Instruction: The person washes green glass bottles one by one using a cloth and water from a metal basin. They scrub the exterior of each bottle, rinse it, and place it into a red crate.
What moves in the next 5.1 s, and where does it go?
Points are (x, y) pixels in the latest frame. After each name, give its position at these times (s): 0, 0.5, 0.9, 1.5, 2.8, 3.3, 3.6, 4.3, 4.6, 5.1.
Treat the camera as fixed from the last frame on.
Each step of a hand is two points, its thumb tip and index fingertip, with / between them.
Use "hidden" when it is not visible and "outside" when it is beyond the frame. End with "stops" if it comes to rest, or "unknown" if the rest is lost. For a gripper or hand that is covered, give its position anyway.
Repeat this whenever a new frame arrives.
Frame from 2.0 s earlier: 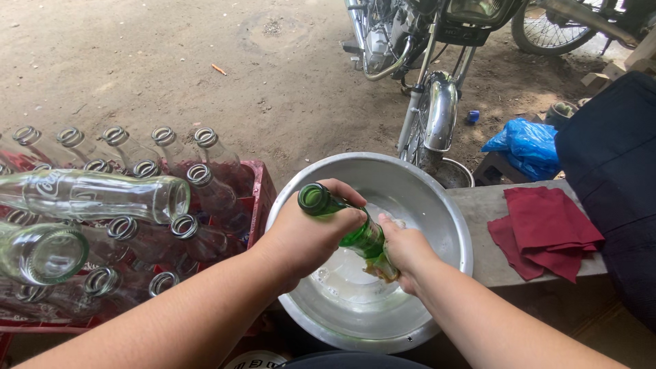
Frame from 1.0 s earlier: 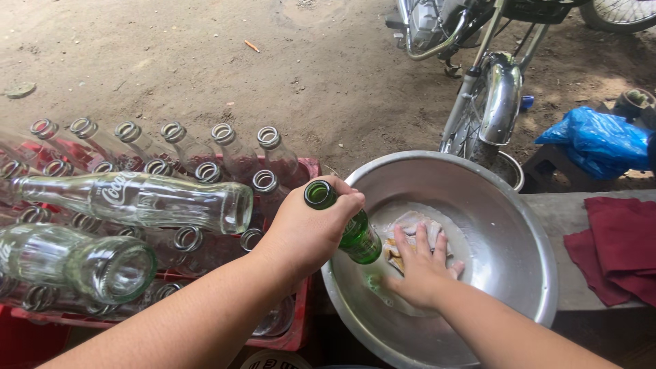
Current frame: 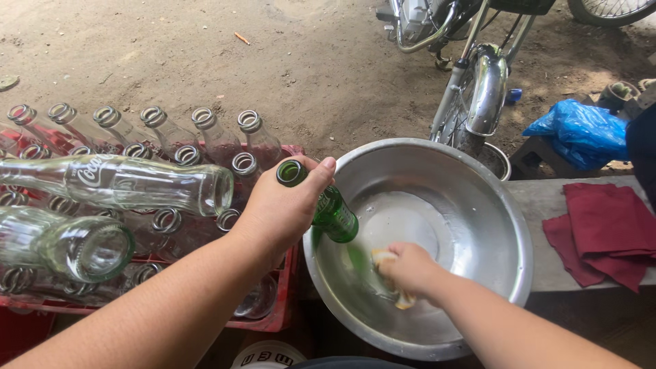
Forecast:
green glass Sprite bottle: (328, 209) (353, 223) (364, 222) (388, 210) (374, 156) (402, 205) (412, 231) (405, 223) (408, 232) (408, 220)
yellow and white cloth: (392, 273) (400, 247) (379, 230) (424, 240) (442, 186) (415, 165) (434, 172) (434, 162) (452, 154) (449, 163)
left hand: (332, 163)/(335, 181) (353, 173)/(353, 195) (366, 170)/(371, 189) (383, 143)/(384, 169) (404, 143)/(395, 150) (394, 162)/(423, 184) (439, 196)/(440, 239) (400, 288)/(371, 218) (404, 277)/(398, 278) (383, 285)/(361, 234)
right hand: (382, 268)/(378, 267) (409, 234)/(389, 228) (391, 218)/(369, 200) (433, 193)/(407, 209) (492, 151)/(429, 147) (409, 163)/(424, 131) (434, 141)/(418, 146) (459, 125)/(428, 143) (497, 110)/(450, 128) (480, 129)/(441, 142)

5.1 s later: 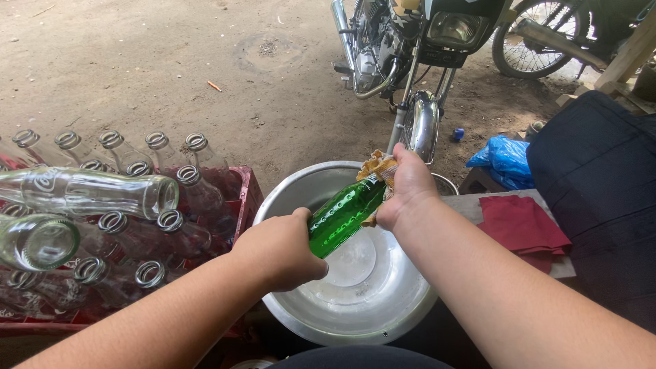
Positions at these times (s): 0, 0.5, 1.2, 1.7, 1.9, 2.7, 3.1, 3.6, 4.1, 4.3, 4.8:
green glass Sprite bottle: (341, 218) (346, 222) (335, 207) (342, 182) (348, 185) (315, 185) (337, 180) (352, 188) (327, 188) (313, 175) (293, 168)
yellow and white cloth: (378, 171) (379, 157) (355, 167) (355, 167) (350, 168) (378, 194) (393, 211) (386, 218) (358, 217) (364, 213) (358, 183)
left hand: (315, 271)/(301, 232) (354, 258)/(347, 261) (355, 249)/(327, 220) (350, 233)/(356, 225) (337, 169)/(349, 188) (272, 122)/(297, 148) (302, 119)/(316, 145) (370, 152)/(362, 169) (337, 142)/(340, 157) (313, 123)/(313, 132) (280, 142)/(280, 131)
right hand: (399, 142)/(372, 154) (416, 119)/(379, 134) (326, 166)/(348, 161) (325, 168)/(330, 163) (322, 190)/(346, 153) (363, 182)/(367, 194) (393, 177)/(372, 182) (386, 170)/(372, 188) (354, 175)/(333, 183) (357, 172)/(334, 175) (371, 130)/(355, 153)

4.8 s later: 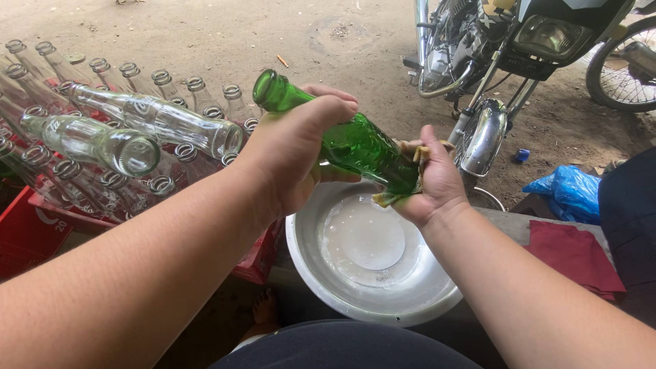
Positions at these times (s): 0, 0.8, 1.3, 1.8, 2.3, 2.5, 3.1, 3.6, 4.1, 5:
green glass Sprite bottle: (351, 142) (349, 138) (343, 148) (351, 153) (330, 147) (292, 146) (206, 70) (75, 21) outside outside
yellow and white cloth: (407, 172) (431, 148) (377, 132) (393, 188) (400, 175) (392, 179) (323, 104) (226, 69) (114, 63) (18, 76)
left hand: (351, 109)/(351, 102) (339, 76)/(350, 107) (345, 109)/(352, 112) (340, 122)/(351, 119) (309, 121)/(322, 114) (280, 107)/(291, 101) (86, 9)/(137, 13) outside outside outside
right hand: (431, 122)/(410, 143) (447, 106)/(418, 132) (366, 140)/(360, 125) (406, 138)/(382, 159) (403, 141)/(402, 154) (396, 139)/(392, 155) (318, 49)/(308, 57) (201, 11)/(192, 19) (95, 22)/(97, 28) outside/(8, 48)

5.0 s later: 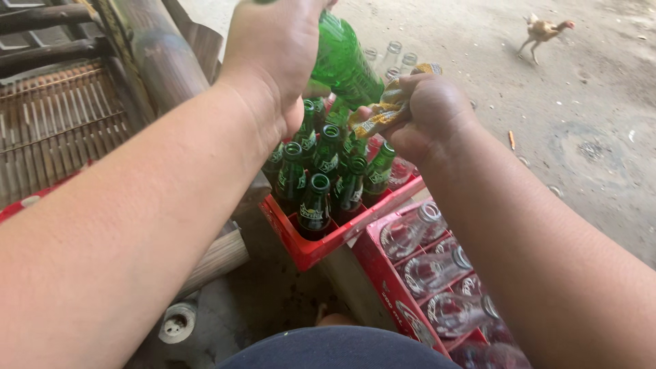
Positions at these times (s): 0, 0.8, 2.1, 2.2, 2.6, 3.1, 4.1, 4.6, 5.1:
green glass Sprite bottle: (338, 56) (288, 44) (314, 108) (316, 113) (315, 128) (300, 127) stops
green glass Sprite bottle: (274, 159) (274, 159) (274, 159) (274, 159) (274, 159) (276, 155) (272, 125) (274, 49) (283, 49)
yellow and white cloth: (381, 111) (327, 116) (341, 165) (342, 169) (325, 129) (324, 123) (320, 90) (319, 103) (329, 149)
left hand: outside/(331, 7) (300, 6)/(296, 34) (328, 110)/(312, 115) (333, 115)/(318, 117) (319, 135)/(294, 135) (297, 138)/(288, 129) (270, 118)/(265, 112) (254, 15)/(223, 11) outside/(224, 13)
right hand: (407, 78)/(396, 84) (329, 83)/(320, 87) (313, 132)/(314, 140) (319, 132)/(314, 142) (316, 142)/(314, 151) (316, 139)/(310, 141) (306, 105)/(303, 102) (311, 102)/(307, 108) (334, 79)/(318, 98)

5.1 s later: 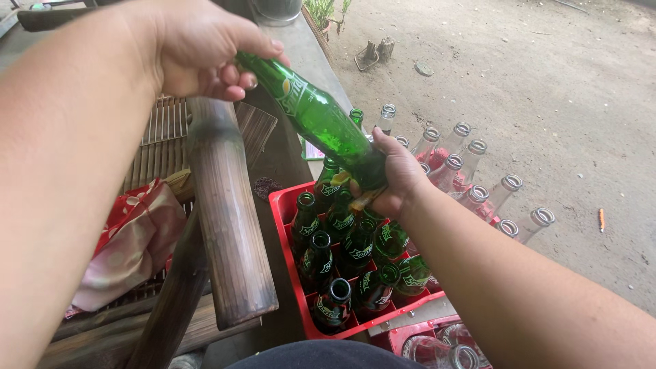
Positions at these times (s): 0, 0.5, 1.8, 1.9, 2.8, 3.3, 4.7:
green glass Sprite bottle: (320, 119) (316, 121) (363, 182) (369, 186) outside outside outside
yellow and white cloth: (361, 195) (368, 184) (397, 235) (404, 240) outside outside outside
left hand: (276, 53)/(275, 64) (275, 61)/(256, 92) (328, 98)/(312, 99) (335, 100)/(316, 100) (617, 209)/(571, 242) outside outside
right hand: (376, 127)/(358, 142) (380, 124)/(372, 135) (441, 194)/(431, 193) (447, 198)/(437, 196) outside outside outside

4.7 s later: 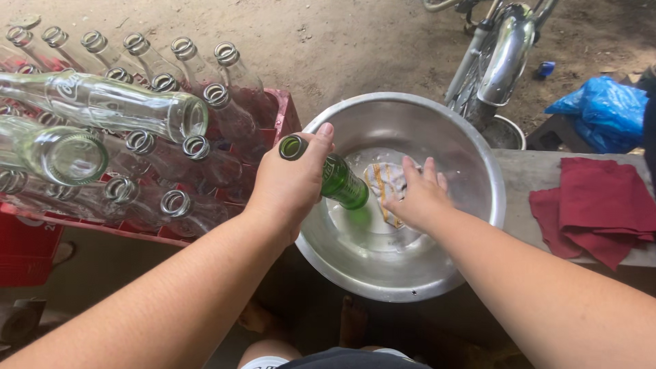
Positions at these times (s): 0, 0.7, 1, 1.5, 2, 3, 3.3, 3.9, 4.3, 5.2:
green glass Sprite bottle: (334, 177) (333, 180) (337, 187) (336, 163) (362, 130) (322, 183) (319, 197) (332, 202) (352, 210) (350, 207)
yellow and white cloth: (387, 188) (383, 208) (378, 185) (368, 187) (393, 204) (381, 186) (377, 184) (383, 175) (376, 156) (386, 153)
left hand: (328, 128)/(333, 149) (337, 143)/(337, 158) (341, 147)/(341, 157) (329, 126)/(336, 132) (390, 140)/(368, 114) (341, 208)/(327, 195) (335, 222)/(322, 209) (351, 218)/(341, 214) (368, 247)/(341, 214) (340, 261)/(320, 204)
right hand: (381, 203)/(405, 153) (377, 217)/(376, 201) (377, 172)/(374, 160) (380, 158)/(369, 151) (393, 153)/(372, 164) (381, 187)/(384, 174) (366, 237)/(356, 191) (402, 161)/(377, 151) (359, 154)/(380, 147) (393, 130)/(385, 137)

